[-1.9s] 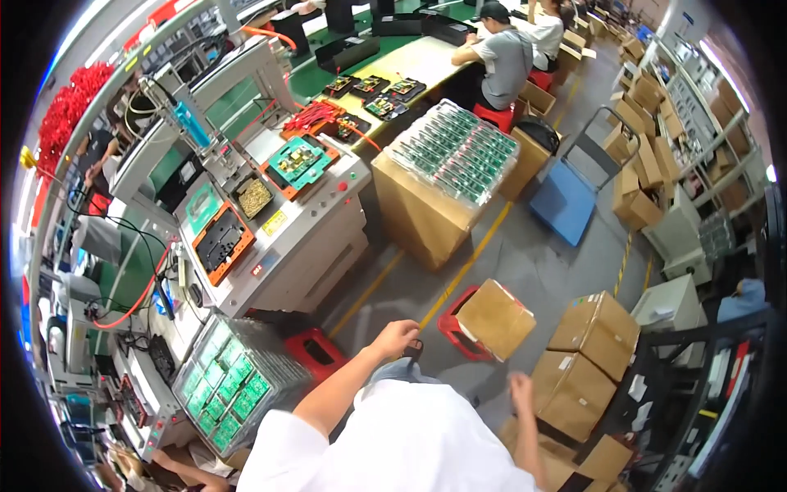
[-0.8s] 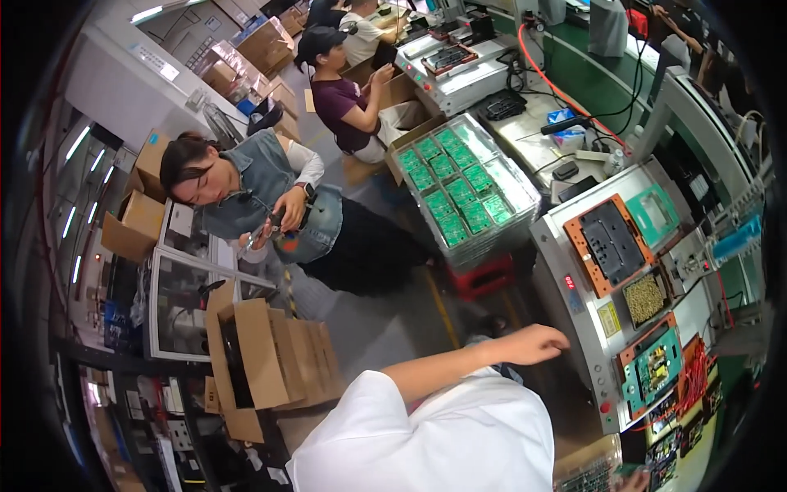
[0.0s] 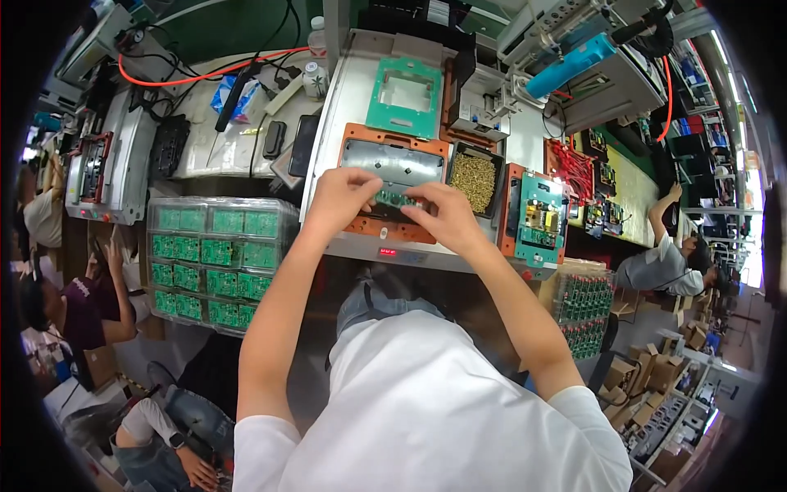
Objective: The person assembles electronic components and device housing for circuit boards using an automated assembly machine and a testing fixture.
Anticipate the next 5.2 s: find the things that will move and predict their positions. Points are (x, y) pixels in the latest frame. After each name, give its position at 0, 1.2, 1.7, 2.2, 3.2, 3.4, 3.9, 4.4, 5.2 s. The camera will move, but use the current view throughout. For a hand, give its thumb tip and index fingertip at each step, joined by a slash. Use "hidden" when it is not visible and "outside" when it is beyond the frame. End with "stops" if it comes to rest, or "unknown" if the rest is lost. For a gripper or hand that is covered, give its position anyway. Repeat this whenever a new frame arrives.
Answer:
green hinged fixture lid: (405, 96) (398, 183) (413, 149) (408, 168) stops
small green circuit board: (392, 196) (417, 178) stops
yellow power supply board: hidden hidden hidden (220, 255) (394, 181) (399, 177) (398, 169) (401, 176) (387, 177)
left hand: (380, 187)/(378, 186) (367, 224)/(353, 244) (325, 213)/(318, 218) (214, 258)/(217, 253) (379, 197)/(374, 180) (385, 194)/(382, 176) (385, 185)/(383, 168) (330, 226)/(314, 200) (327, 250)/(302, 223)
right hand: (410, 212)/(410, 198) (417, 228)/(408, 218) (419, 200)/(423, 194) (426, 222)/(424, 208) (408, 199)/(407, 174) (414, 195)/(412, 170) (411, 185)/(411, 164) (453, 207)/(453, 189) (385, 193)/(385, 165)

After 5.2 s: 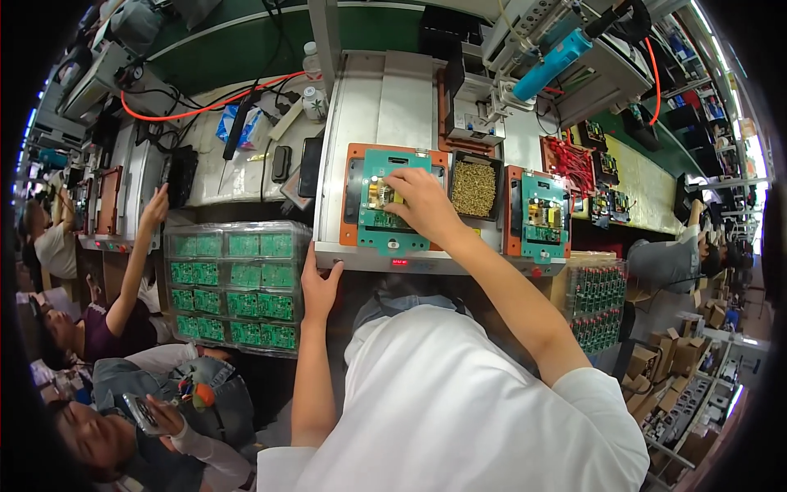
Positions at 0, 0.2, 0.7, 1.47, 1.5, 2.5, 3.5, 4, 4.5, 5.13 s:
green hinged fixture lid: (544, 215) (544, 215) (544, 215) (515, 208) (517, 207) (494, 117) (526, 122) stops
black housing with mounted circuit boards: (545, 215) (545, 215) (545, 215) (545, 215) (545, 215) (545, 215) (532, 221) (521, 209) (515, 213) (561, 213)
yellow power supply board: (390, 193) (387, 195) (379, 199) (390, 120) stops
red connector cable: hidden hidden hidden hidden hidden hidden (529, 136) (504, 224) (496, 224) (521, 252)
left hand: (339, 265)/(314, 240) (336, 265)/(312, 241) (327, 269)/(305, 245) (259, 253)/(250, 237) (259, 249)/(250, 232) (402, 270)/(406, 263) (442, 251)/(424, 224) (447, 248)/(422, 215) (443, 255)/(420, 221) (472, 221)/(459, 200)
right hand: (389, 209)/(387, 181) (386, 210)/(384, 179) (376, 215)/(375, 183) (499, 249)/(507, 248) (497, 249)/(505, 249) (466, 178)/(468, 177) (529, 140)/(528, 135) (503, 227)/(501, 219) (497, 226)/(496, 223) (518, 231)/(506, 215)

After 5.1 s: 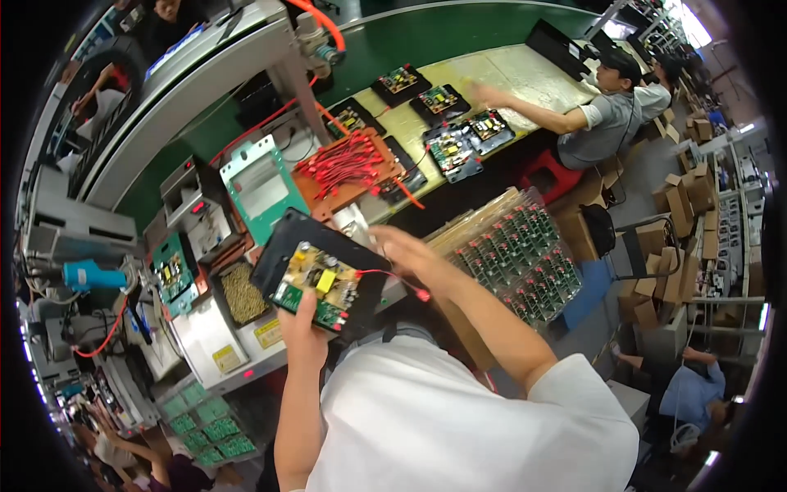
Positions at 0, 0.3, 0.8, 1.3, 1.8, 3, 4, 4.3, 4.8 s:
green hinged fixture lid: (262, 188) (262, 188) (262, 188) (262, 188) (262, 188) (262, 188) (262, 188) (262, 188) (474, 85)
black housing with mounted circuit boards: (318, 274) (426, 205) (479, 141) hidden hidden hidden hidden hidden hidden
red connector cable: (393, 278) (468, 193) hidden hidden hidden hidden hidden hidden hidden
black plastic housing: hidden hidden hidden hidden (174, 325) (583, 150) (553, 138) stops
small green circuit board: hidden hidden hidden hidden hidden (641, 191) (565, 155) (561, 166) (562, 156)
left hand: (309, 290)/(301, 269) (337, 291)/(349, 284) (329, 348)/(327, 330) (226, 344)/(228, 334) (196, 330)/(183, 330) (547, 192)/(541, 179) (515, 183)/(513, 173) (518, 201)/(519, 186) (503, 167)/(512, 174)
right hand: (376, 261)/(362, 247) (451, 230)/(441, 223) (491, 146)/(486, 144) (483, 108)/(476, 103) (570, 109)/(564, 102) (630, 197)/(627, 192) (541, 168)/(535, 161) (541, 179)/(536, 171) (506, 57)/(483, 59)

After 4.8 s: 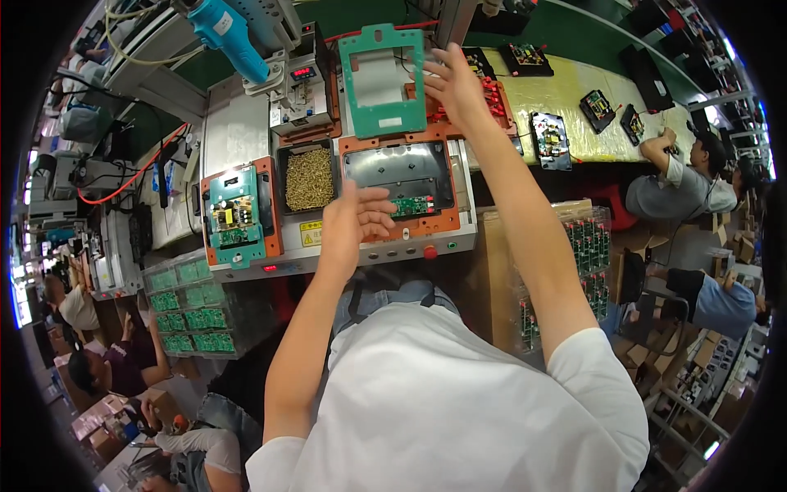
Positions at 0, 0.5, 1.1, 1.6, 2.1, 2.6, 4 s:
green hinged fixture lid: (384, 81) (392, 176) (315, 94) stops
yellow power supply board: hidden hidden hidden (171, 294) (155, 242) (323, 158) (312, 89)
left hand: (357, 184)/(384, 195) (382, 224)/(361, 242) (195, 223)/(195, 223) (203, 290)/(190, 290) (175, 263)/(184, 249) (362, 208)/(356, 184) (312, 250)/(306, 254)
right hand: (450, 55)/(435, 54) (414, 234)/(408, 223) (439, 200)/(438, 194) (346, 210)/(340, 208) (252, 274)/(236, 237) (397, 197)/(394, 173) (510, 222)/(508, 215)

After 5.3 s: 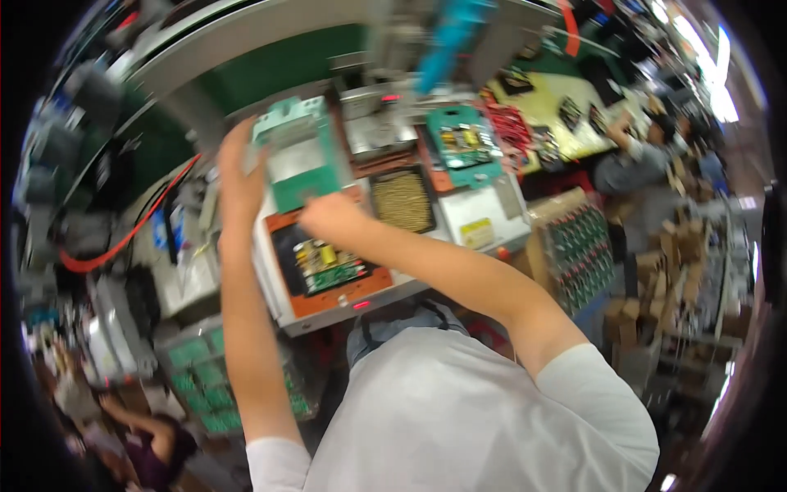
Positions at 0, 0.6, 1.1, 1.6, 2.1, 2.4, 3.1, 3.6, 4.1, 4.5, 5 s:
green hinged fixture lid: (298, 154) (241, 175) stops
black plastic housing: (320, 252) (334, 287) (414, 264) (441, 218) (458, 212) (470, 220) (480, 206) (495, 197) (469, 201) (488, 177) (520, 93)
small green circuit board: (334, 276) (293, 339) (332, 335) (351, 287) (363, 292) (363, 303) (362, 290) (373, 283) (373, 263) (472, 204) hidden
yellow power supply board: (322, 255) (299, 312) (333, 307) (352, 255) (373, 252) (377, 261) (377, 251) (388, 244) (391, 233) (467, 175) hidden
red connector cable: hidden hidden (443, 124) (472, 100) (456, 239) (449, 237) (437, 232) (442, 233) (435, 235) (523, 184) hidden
left hand: (259, 151)/(247, 125) (290, 325)/(272, 291) (334, 318)/(311, 290) (358, 268)/(334, 246) (387, 275)/(352, 248) (397, 283)/(358, 254) (394, 269)/(369, 249) (409, 261)/(388, 243) (405, 245)/(392, 229) (441, 240)/(438, 234) (352, 273)/(345, 250)
right hand: (319, 224)/(320, 221) (439, 175)/(437, 166) (442, 129)/(442, 125) (472, 97)/(468, 77) (452, 242)/(446, 233) (447, 240)/(443, 230) (448, 241)/(442, 230) (453, 241)/(444, 229) (449, 243)/(441, 230) (509, 191)/(502, 181) (518, 113)/(515, 116)

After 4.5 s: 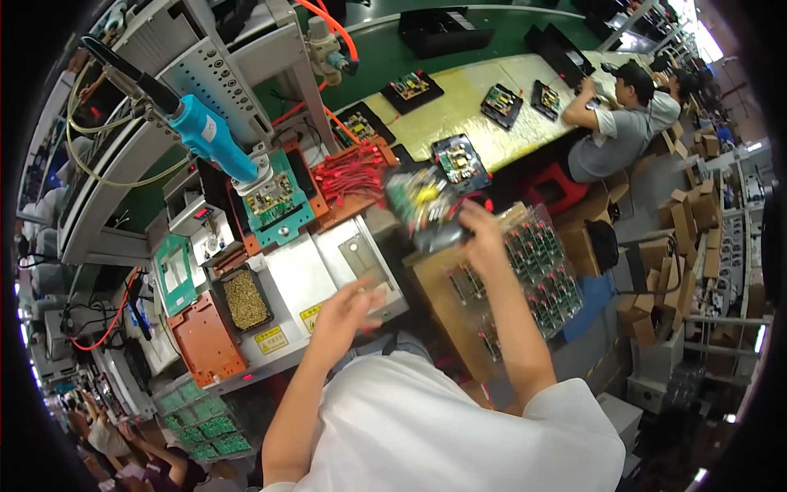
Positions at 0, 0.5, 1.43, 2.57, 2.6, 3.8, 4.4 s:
green hinged fixture lid: (175, 271) (175, 271) (175, 271) (175, 271) (175, 271) (175, 271) (271, 192)
black plastic housing: (425, 207) (481, 88) hidden hidden hidden hidden hidden
black plastic housing: hidden hidden (166, 325) (219, 313) (218, 317) (303, 300) (303, 300)
small green circuit board: hidden hidden hidden (496, 233) (489, 230) (339, 290) (356, 297)
left hand: (363, 296)/(371, 283) (286, 336)/(280, 314) (185, 335)/(172, 332) (228, 347)/(222, 328) (231, 347)/(225, 329) (317, 320)/(316, 305) (277, 311)/(312, 294)
right hand: (460, 213)/(452, 203) (482, 110)/(482, 113) (629, 167)/(624, 160) (504, 240)/(505, 233) (503, 237)/(504, 233) (356, 301)/(343, 292) (317, 159)/(316, 160)

